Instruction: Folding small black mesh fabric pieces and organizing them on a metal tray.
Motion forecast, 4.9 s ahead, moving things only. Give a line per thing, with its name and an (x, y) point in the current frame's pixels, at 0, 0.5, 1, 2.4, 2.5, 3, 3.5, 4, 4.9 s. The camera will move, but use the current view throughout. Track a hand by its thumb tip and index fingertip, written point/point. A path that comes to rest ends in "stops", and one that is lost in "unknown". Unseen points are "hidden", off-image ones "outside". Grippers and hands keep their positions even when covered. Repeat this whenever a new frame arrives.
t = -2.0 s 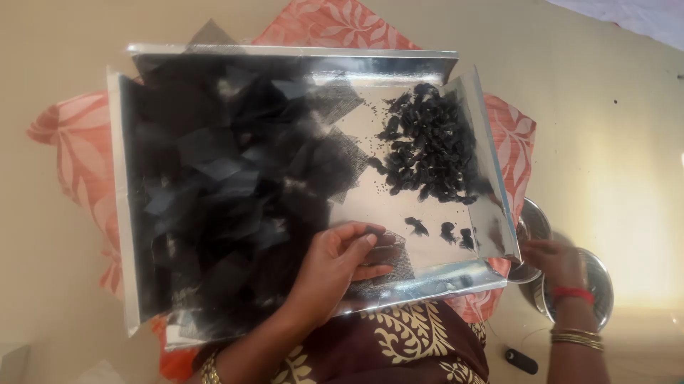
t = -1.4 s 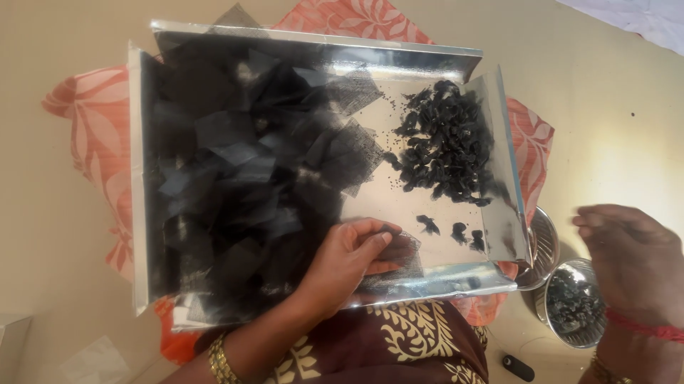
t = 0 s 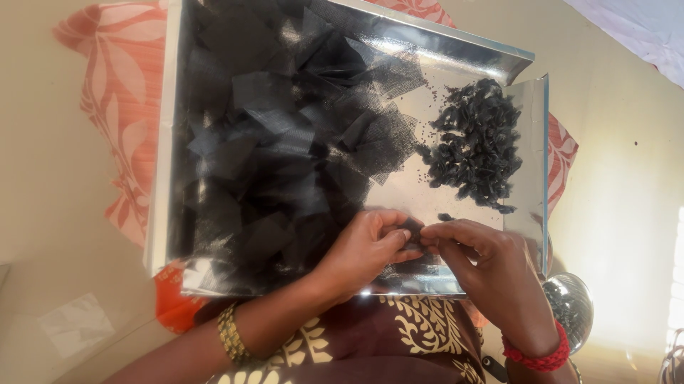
small black mesh piece: (414, 236) (415, 236) (416, 236) (421, 243) (423, 244) (416, 236) (420, 239) (420, 236) (421, 251)
left hand: (410, 230)/(426, 237) (409, 229)/(425, 231) (410, 230)/(426, 232) (409, 234)/(427, 236) (410, 234)/(427, 235) (407, 230)/(424, 231) (407, 230)/(421, 230) (414, 234)/(423, 238) (420, 254)/(420, 243)
right hand: (439, 242)/(429, 230) (437, 237)/(440, 210) (440, 235)/(443, 204) (604, 243)/(617, 228) (614, 229)/(623, 216) (430, 240)/(424, 233) (419, 263)/(427, 230) (435, 251)/(430, 239) (433, 256)/(427, 242)

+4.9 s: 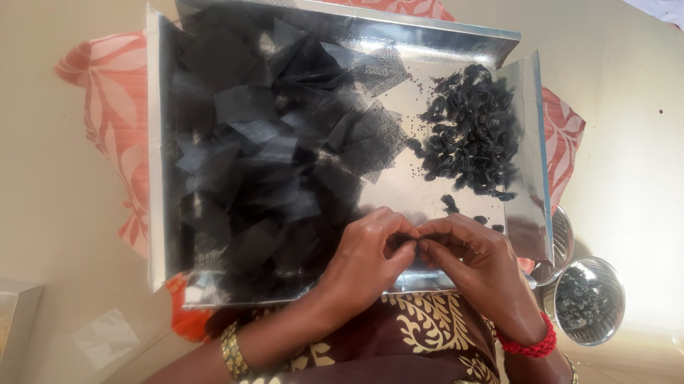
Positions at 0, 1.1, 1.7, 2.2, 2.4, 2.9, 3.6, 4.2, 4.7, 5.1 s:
small black mesh piece: (413, 243) (419, 241) (428, 238) (426, 239) (424, 240) (422, 239) (418, 237) (422, 243) (431, 246) (438, 241)
left hand: (411, 247)/(411, 236) (414, 238)/(415, 226) (416, 244)/(426, 222) (418, 243)/(425, 230) (417, 244)/(426, 232) (415, 241)/(414, 232) (412, 240)/(414, 228) (411, 240)/(415, 226) (425, 253)/(422, 249) (427, 245)/(429, 235)
right hand: (427, 248)/(419, 234) (429, 244)/(422, 232) (438, 235)/(426, 226) (432, 241)/(419, 230) (431, 243)/(420, 234) (422, 244)/(415, 239) (428, 244)/(425, 231) (424, 260)/(417, 232) (444, 247)/(437, 246) (448, 248)/(445, 236)

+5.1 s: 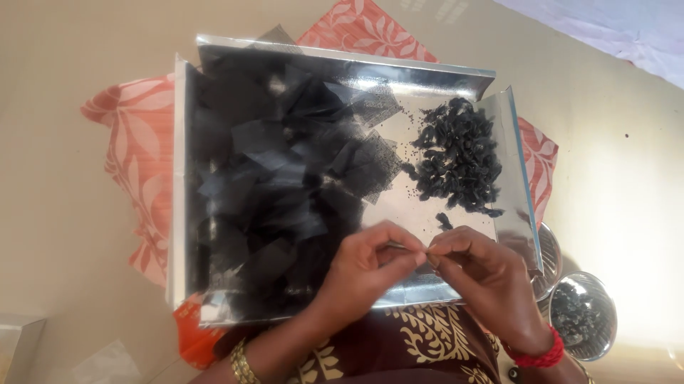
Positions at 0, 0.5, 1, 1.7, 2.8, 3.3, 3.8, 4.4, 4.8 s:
small black mesh piece: (427, 257) hidden hidden hidden hidden (426, 257) (422, 250) (417, 254) (471, 211)
left hand: (417, 261)/(419, 252) (417, 259)/(424, 255) (425, 285)/(438, 270) (418, 261)/(425, 256) (411, 256)/(409, 246) (419, 262)/(416, 251) (408, 259)/(404, 249) (414, 265)/(413, 256) (417, 260)/(422, 230)
right hand: (438, 264)/(433, 252) (439, 282)/(431, 260) (446, 264)/(437, 259) (432, 272)/(433, 263) (437, 275)/(417, 253) (434, 259)/(431, 248) (427, 279)/(419, 259) (428, 265)/(425, 251) (475, 218)/(472, 207)

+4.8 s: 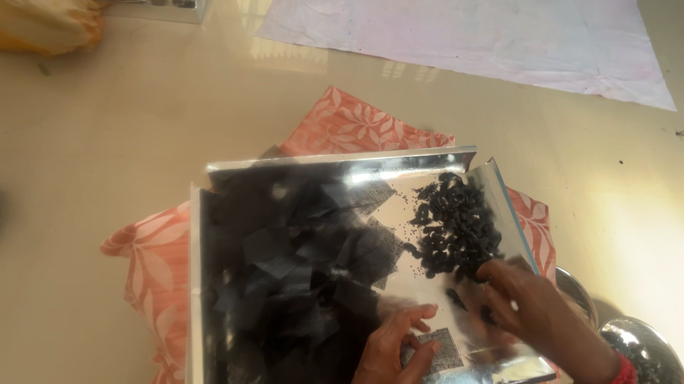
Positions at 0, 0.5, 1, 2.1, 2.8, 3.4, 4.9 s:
small black mesh piece: (371, 195) (371, 188) (412, 219) (418, 331) (423, 333) (435, 330) (422, 329)
left hand: (434, 346)/(433, 311) (422, 339)/(428, 324) (414, 334)/(421, 315) (415, 326)/(426, 320) (417, 328)/(430, 317) (419, 327)/(435, 320) (412, 328)/(430, 316)
right hand: (482, 290)/(478, 277) (380, 195)/(364, 173) (419, 220)/(421, 214) (551, 308)/(542, 288) (557, 315)/(555, 310) (508, 328)/(492, 319) (437, 330)/(428, 318)

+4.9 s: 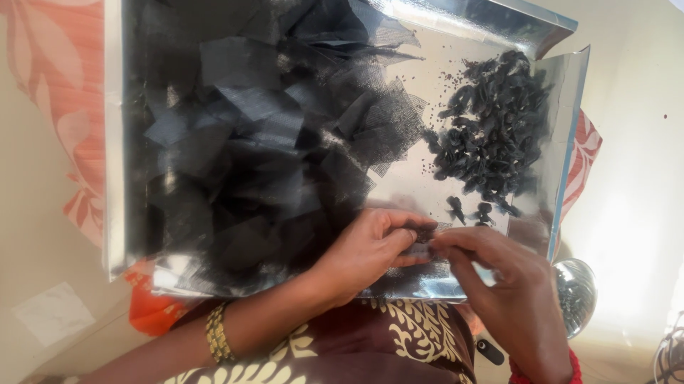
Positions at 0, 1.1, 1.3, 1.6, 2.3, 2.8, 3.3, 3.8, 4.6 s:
small black mesh piece: (423, 241) (430, 237) (429, 237) (431, 242) (441, 246) (440, 241) (449, 234) (452, 245) (446, 250)
left hand: (412, 237)/(437, 230) (418, 233)/(437, 228) (418, 230)/(426, 231) (421, 235)/(430, 236) (434, 251)/(432, 238) (429, 244)/(424, 231) (438, 240)/(444, 231) (441, 245)/(447, 231) (440, 246)/(448, 240)
right hand: (451, 250)/(446, 233) (441, 262)/(439, 240) (445, 254)/(443, 242) (447, 251)/(448, 241) (450, 256)/(442, 237) (444, 251)/(435, 231) (466, 239)/(457, 228) (459, 248)/(449, 234) (458, 263)/(452, 242)

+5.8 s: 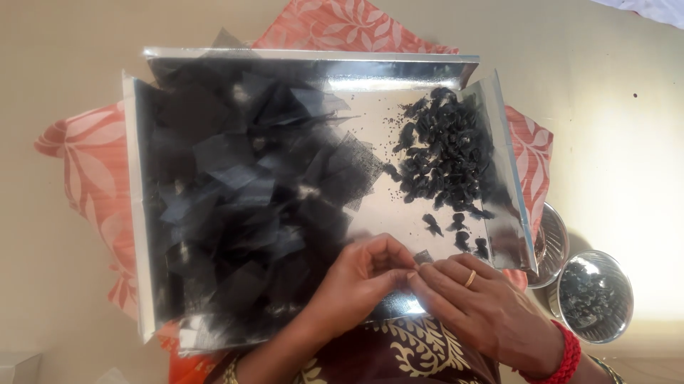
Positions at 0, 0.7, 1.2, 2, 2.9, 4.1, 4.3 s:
small black mesh piece: (421, 259) (422, 258) (420, 268) (422, 266) (423, 231) (423, 218) (423, 218)
small black mesh piece: hidden hidden hidden hidden (393, 283) (406, 258) (403, 254)
left hand: (412, 275)/(413, 269) (408, 266)/(398, 250) (415, 278)/(411, 264) (410, 282)/(402, 264) (377, 242)/(381, 230) (399, 254)/(409, 248) (394, 249)/(404, 246)
right hand: (438, 313)/(412, 273) (428, 262)/(439, 221) (442, 287)/(411, 275) (426, 326)/(399, 271) (435, 251)/(431, 232) (569, 205)/(562, 200) (530, 253)/(526, 245)

